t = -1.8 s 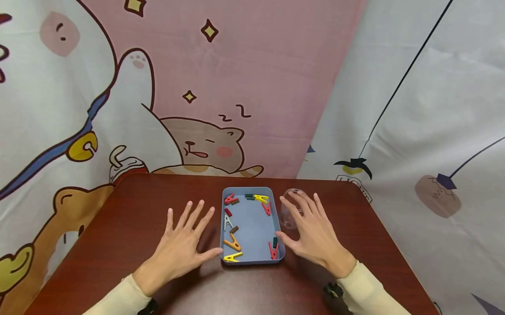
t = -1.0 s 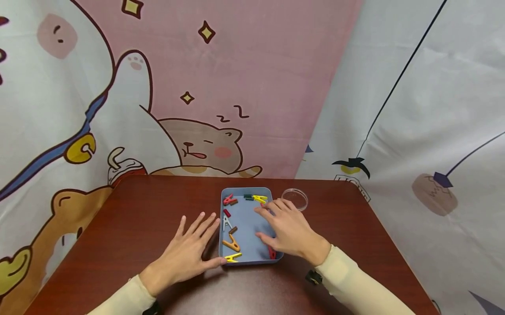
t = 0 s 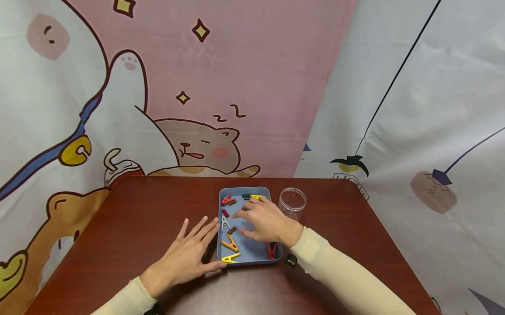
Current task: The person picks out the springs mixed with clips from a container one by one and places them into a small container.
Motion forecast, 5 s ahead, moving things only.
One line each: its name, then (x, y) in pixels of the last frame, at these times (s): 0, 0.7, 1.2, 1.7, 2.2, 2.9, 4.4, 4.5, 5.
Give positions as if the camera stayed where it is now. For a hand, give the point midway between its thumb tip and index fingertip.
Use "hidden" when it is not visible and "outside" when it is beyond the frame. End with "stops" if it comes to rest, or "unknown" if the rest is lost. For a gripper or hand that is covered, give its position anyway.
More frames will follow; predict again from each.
brown spring: (231, 231) (231, 231) (231, 231) (230, 232) (232, 231) (236, 223) (261, 206) (262, 205) (276, 198)
right hand: (242, 226) (237, 231) (235, 232) (235, 234) (237, 234) (239, 227) (265, 210) (267, 209) (280, 203)

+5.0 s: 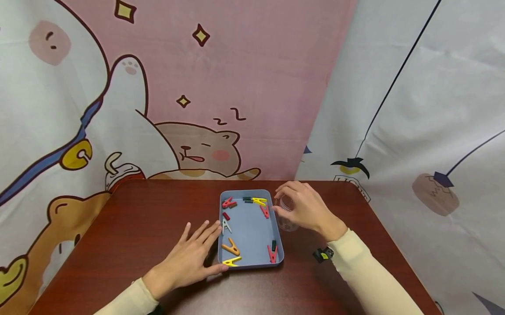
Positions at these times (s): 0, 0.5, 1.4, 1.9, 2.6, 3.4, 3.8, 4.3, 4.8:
brown spring: (277, 201) (289, 198) (293, 200) hidden hidden hidden hidden hidden hidden
right hand: (281, 205) (292, 201) (297, 204) (296, 202) (294, 203) (286, 210) (278, 218) (270, 231) (272, 240)

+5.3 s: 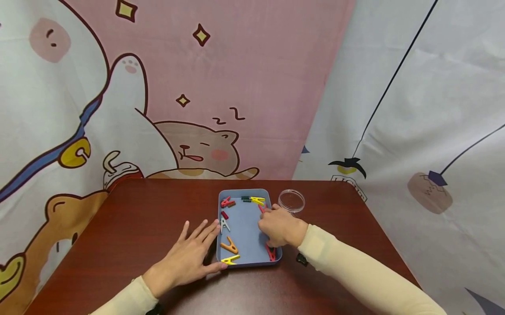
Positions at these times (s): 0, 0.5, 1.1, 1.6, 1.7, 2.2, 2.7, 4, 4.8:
dark green spring: hidden hidden (262, 239) (259, 230) (259, 228) (258, 219) (264, 210) (290, 195) (291, 199)
right hand: (274, 241) (272, 243) (270, 244) (264, 232) (263, 231) (261, 222) (267, 213) (294, 198) (295, 201)

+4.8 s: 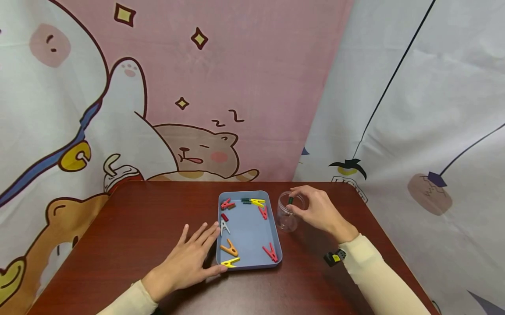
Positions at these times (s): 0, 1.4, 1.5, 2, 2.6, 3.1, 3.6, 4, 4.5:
right hand: (295, 203) (282, 200) (277, 200) (254, 205) (235, 208) (231, 209) stops

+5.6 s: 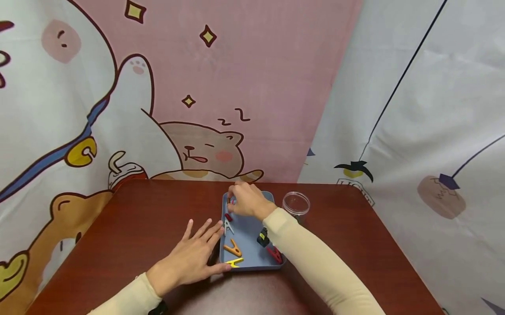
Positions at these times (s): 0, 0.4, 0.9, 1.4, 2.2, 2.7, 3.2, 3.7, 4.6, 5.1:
brown spring: (230, 200) (231, 202) (238, 203) (251, 202) (281, 197) (290, 198) (294, 200) (293, 200) hidden hidden
right hand: (233, 203) (236, 204) (243, 206) (257, 206) (287, 202) (296, 200) (299, 202) (299, 202) (298, 199) (290, 200)

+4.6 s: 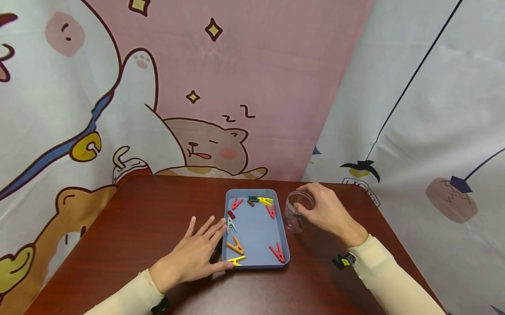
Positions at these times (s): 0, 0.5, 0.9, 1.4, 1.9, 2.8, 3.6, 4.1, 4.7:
right hand: (302, 199) (294, 199) (282, 200) (260, 203) (246, 207) (237, 215) (237, 218) (237, 215) (240, 211)

